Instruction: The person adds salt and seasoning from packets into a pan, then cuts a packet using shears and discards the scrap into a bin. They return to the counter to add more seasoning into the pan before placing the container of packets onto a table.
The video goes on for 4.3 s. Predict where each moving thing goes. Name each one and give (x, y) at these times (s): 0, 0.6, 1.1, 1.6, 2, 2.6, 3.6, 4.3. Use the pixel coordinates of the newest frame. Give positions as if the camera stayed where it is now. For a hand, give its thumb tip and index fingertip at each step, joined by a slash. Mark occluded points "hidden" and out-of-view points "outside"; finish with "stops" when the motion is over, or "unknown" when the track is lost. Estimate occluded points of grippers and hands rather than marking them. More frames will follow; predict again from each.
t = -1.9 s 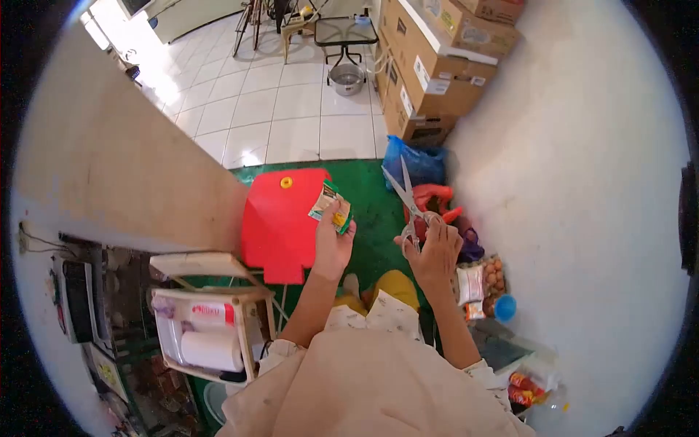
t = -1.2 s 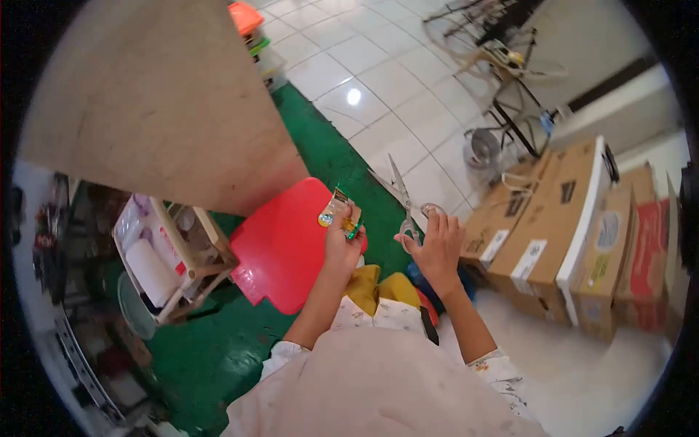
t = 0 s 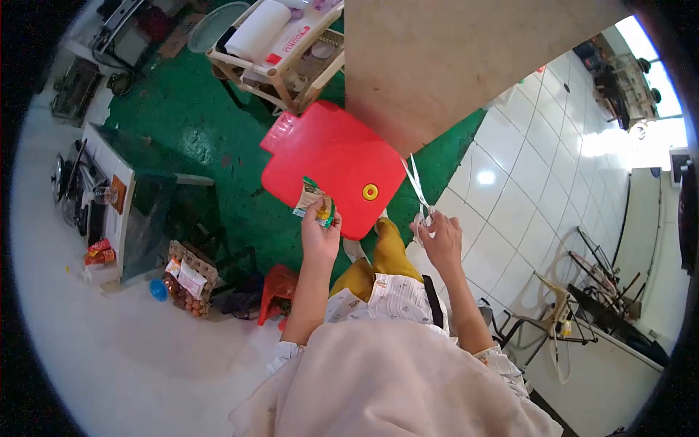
green and white turmeric packet: (315, 202) (380, 200) (371, 202) (350, 199) (337, 199) (329, 205) (303, 224) (227, 229)
metal scissors: (422, 200) (446, 231) (418, 250) (384, 224) (373, 219) (359, 216) (386, 217) (376, 161)
left hand: (320, 196)/(320, 193) (389, 201)/(384, 194) (386, 206)/(382, 198) (359, 202)/(356, 195) (347, 199)/(344, 192) (339, 203)/(338, 199) (298, 219)/(308, 215) (222, 226)/(225, 223)
right hand: (420, 226)/(430, 213) (438, 256)/(449, 241) (417, 283)/(429, 261) (394, 248)/(398, 235) (387, 240)/(392, 235) (366, 233)/(370, 223) (392, 231)/(399, 231) (375, 179)/(377, 172)

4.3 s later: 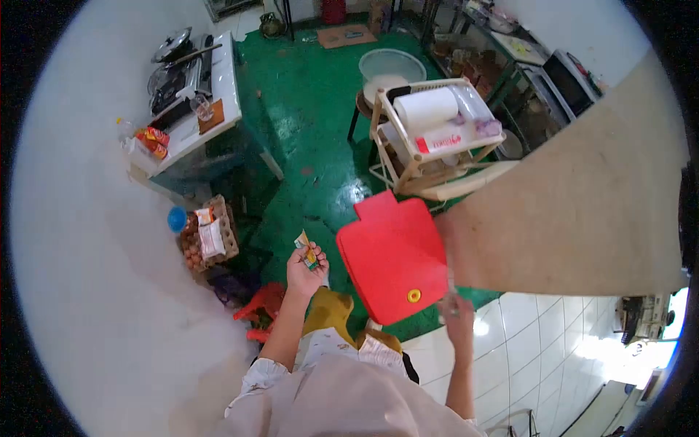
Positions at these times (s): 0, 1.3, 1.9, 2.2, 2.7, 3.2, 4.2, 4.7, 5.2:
green and white turmeric packet: (307, 250) (309, 9) outside outside outside (508, 4) (523, 8) (511, 1) outside
metal scissors: (451, 288) (353, 4) (431, 18) (485, 17) (559, 38) (585, 69) (574, 52) stops
left hand: (305, 244)/(310, 244) (310, 5)/(312, 6) outside outside outside (509, 4)/(511, 5) (522, 6)/(525, 10) (510, 1)/(512, 4) outside/(509, 2)
right hand: (442, 300)/(445, 295) (352, 3)/(357, 6) (421, 12)/(423, 18) (475, 11)/(477, 16) (555, 34)/(556, 37) (582, 66)/(584, 69) (526, 9)/(529, 10) (515, 1)/(517, 1) outside

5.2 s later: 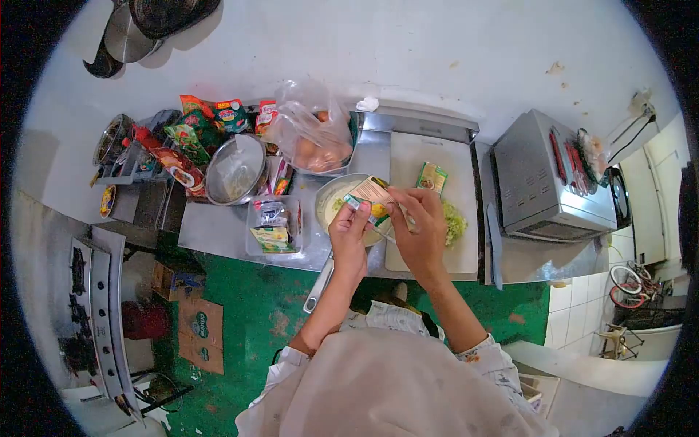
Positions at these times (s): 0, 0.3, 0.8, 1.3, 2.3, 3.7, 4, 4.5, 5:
green and white turmeric packet: (370, 199) (369, 198) (366, 199) (364, 196) (356, 199) (363, 211) (360, 212) (363, 212) (372, 213)
small metal spoon: (424, 229) (424, 229) (424, 229) (424, 229) (424, 229) (424, 229) (424, 229) (425, 220) (427, 201)
left hand: (364, 199)/(369, 194) (364, 199)/(367, 193) (362, 197)/(367, 193) (360, 196)/(365, 192) (342, 186)/(364, 185) (349, 191)/(361, 194) (342, 194)/(354, 199) (344, 194)/(356, 199) (351, 191)/(367, 197)
right hand: (395, 203)/(395, 189) (392, 203)/(391, 189) (389, 196)/(389, 188) (384, 189)/(388, 185) (375, 199)/(379, 194) (379, 211)/(376, 196) (434, 224)/(435, 224) (434, 228)/(437, 228) (437, 207)/(439, 201)

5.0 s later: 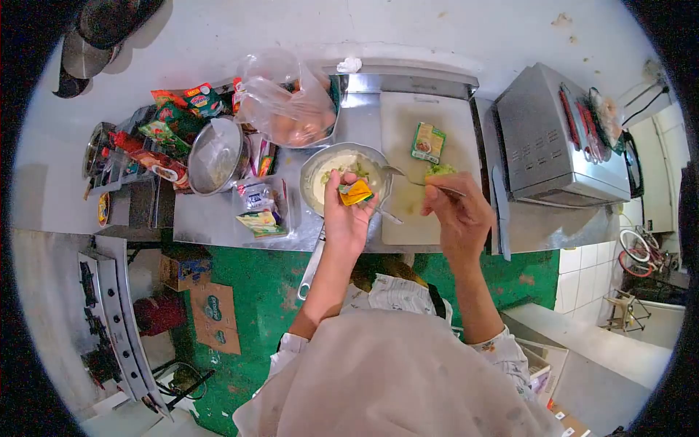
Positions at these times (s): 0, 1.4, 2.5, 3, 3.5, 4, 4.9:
green and white turmeric packet: (355, 192) (347, 196) (344, 197) (334, 196) (274, 218) (294, 211) (310, 212)
small metal spoon: (415, 180) (360, 204) (373, 191) (374, 186) (349, 178) (361, 184) (320, 215)
left hand: (328, 171)/(348, 175) (322, 175)/(344, 180) (323, 173)/(347, 178) (315, 178)/(339, 179) (250, 208)/(269, 203) (269, 198)/(289, 197) (285, 192)/(311, 189)
right hand: (427, 187)/(429, 180) (368, 218)/(362, 209) (392, 178)/(391, 171) (401, 172)/(399, 164) (359, 185)/(354, 180) (393, 174)/(384, 170) (334, 235)/(325, 227)

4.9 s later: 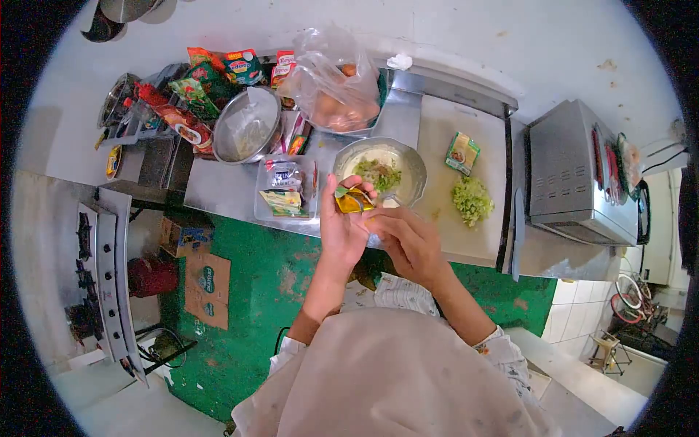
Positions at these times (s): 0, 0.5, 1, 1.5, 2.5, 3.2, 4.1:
green and white turmeric packet: (352, 200) (353, 200) (353, 200) (355, 202) (323, 197) (337, 196) (406, 195)
small metal spoon: (368, 205) (370, 205) (373, 204) (375, 207) (417, 173) (455, 202) (445, 192)
left hand: (329, 175)/(358, 177) (329, 174)/(359, 176) (330, 174)/(358, 175) (332, 174)/(360, 177) (298, 179)/(320, 180) (314, 176)/(337, 178) (385, 170)/(411, 177)
right hand: (380, 228)/(374, 219) (386, 225)/(379, 214) (389, 225)/(384, 215) (392, 219)/(388, 210) (437, 181)/(432, 177) (475, 207)/(470, 202) (452, 207)/(456, 202)

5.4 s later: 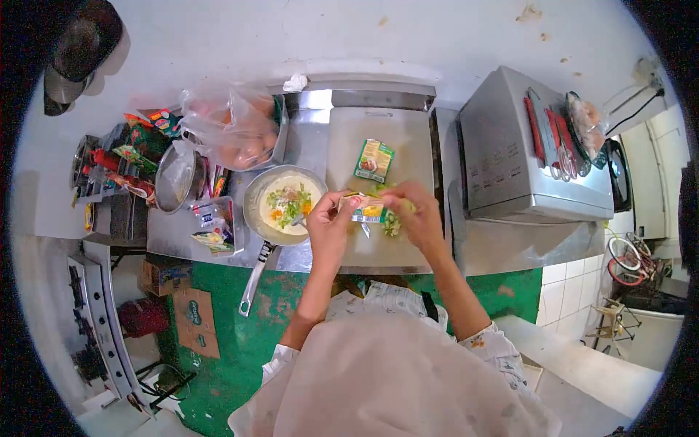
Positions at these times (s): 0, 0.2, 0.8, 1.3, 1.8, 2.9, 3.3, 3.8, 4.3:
green and white turmeric packet: (366, 208) (350, 207) (350, 194) (361, 190) (366, 190) (317, 217) (333, 187) (335, 194) (338, 208)
green and yellow seasoning packet: (375, 161) (375, 161) (370, 161) (349, 160) (322, 165) hidden hidden hidden hidden
left hand: (356, 196)/(354, 194) (338, 196)/(338, 194) (335, 187)/(337, 185) (347, 179)/(348, 177) (324, 175)/(319, 169) (313, 184)/(336, 188) (289, 184)/(318, 170) (323, 182)/(323, 181) (320, 188)/(320, 182)
right hand: (385, 199)/(387, 192) (404, 158)/(407, 158) (384, 152)/(389, 152) (375, 171)/(379, 170) (389, 188)/(395, 184) (339, 201)/(327, 184) (347, 178)/(343, 170) (351, 183)/(345, 179) (354, 180)/(346, 176)

